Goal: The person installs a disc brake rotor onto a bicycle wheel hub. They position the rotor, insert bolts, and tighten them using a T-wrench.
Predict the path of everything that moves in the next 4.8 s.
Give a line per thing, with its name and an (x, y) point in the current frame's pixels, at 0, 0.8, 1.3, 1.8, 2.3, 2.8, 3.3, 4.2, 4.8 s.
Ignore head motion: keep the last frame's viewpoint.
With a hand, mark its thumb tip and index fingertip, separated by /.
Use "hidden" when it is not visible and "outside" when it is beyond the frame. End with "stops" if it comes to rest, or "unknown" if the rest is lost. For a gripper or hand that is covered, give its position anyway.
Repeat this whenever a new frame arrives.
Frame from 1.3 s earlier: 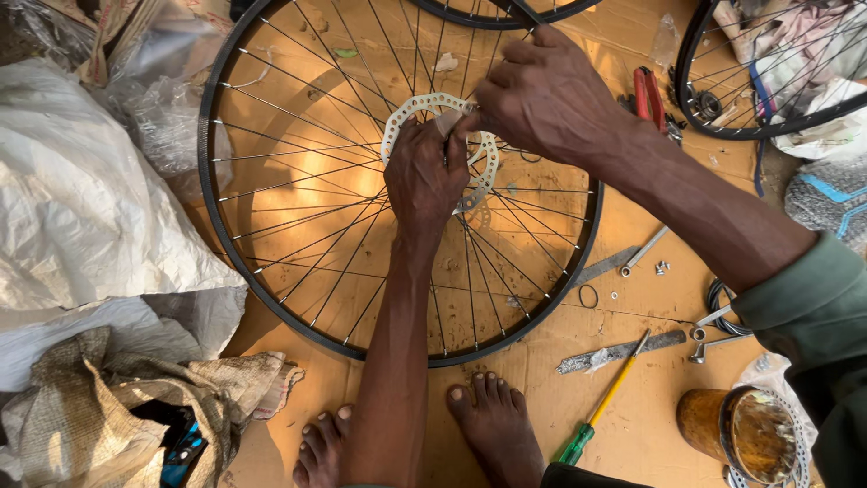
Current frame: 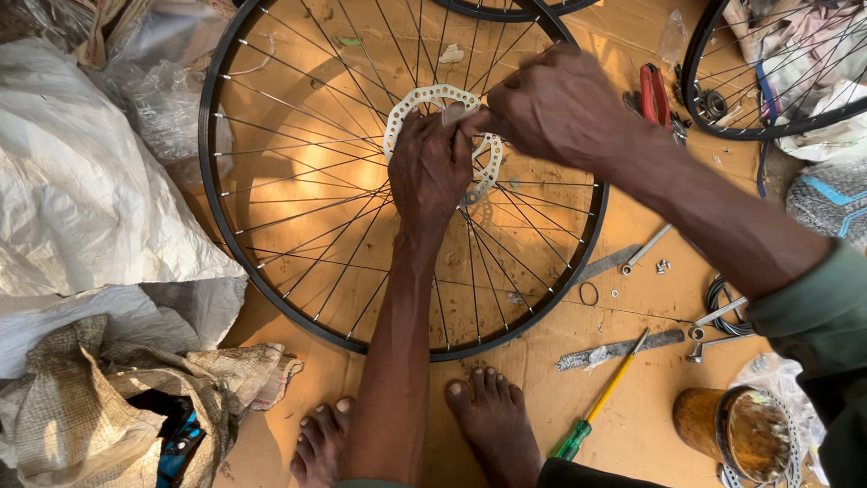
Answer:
metal T-wrench: (480, 115) (479, 104) (482, 113) (472, 96) (483, 98) (449, 119) (464, 128) (482, 109) (488, 96)
left hand: (463, 128)/(460, 113) (459, 129)/(457, 106) (460, 120)/(458, 96) (465, 120)/(462, 106) (461, 124)/(459, 106) (468, 130)/(438, 82) (474, 167)/(402, 99) (470, 163)/(448, 120) (470, 162)/(449, 119)
right hand: (486, 133)/(538, 126) (474, 82)/(507, 129) (472, 88)/(504, 135) (460, 87)/(512, 136) (496, 82)/(511, 71) (453, 119)/(482, 115) (473, 133)/(477, 115) (489, 115)/(471, 97) (483, 107)/(502, 115)

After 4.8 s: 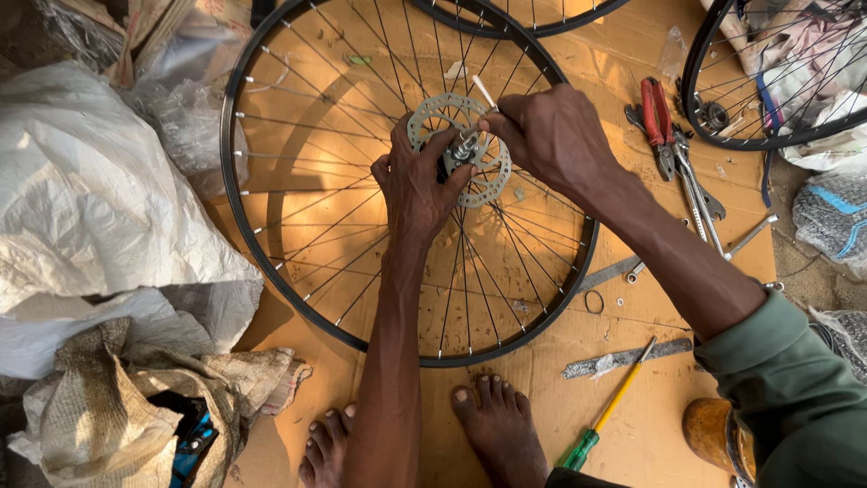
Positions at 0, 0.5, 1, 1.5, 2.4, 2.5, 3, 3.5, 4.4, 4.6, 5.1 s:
metal T-wrench: (493, 110) (473, 130) (485, 119) (472, 122) (481, 119) (480, 122) (479, 115) (470, 121) (469, 121) (480, 129) (481, 138)
left hand: (476, 173)/(455, 132) (466, 134)/(466, 119) (477, 132)/(472, 124) (461, 124)/(461, 118) (469, 140)/(465, 125) (470, 142)/(466, 128) (473, 140)/(463, 128) (469, 151)/(459, 129) (473, 143)/(466, 134) (474, 141)/(463, 136) (268, 188)/(229, 189)
right hand: (488, 121)/(507, 128) (482, 144)/(452, 101) (480, 93)/(511, 130) (466, 116)/(494, 149) (483, 121)/(485, 94) (474, 122)/(482, 76) (468, 105)/(510, 145) (462, 126)/(502, 163) (478, 112)/(469, 65) (508, 133)/(451, 126) (482, 127)/(487, 107)

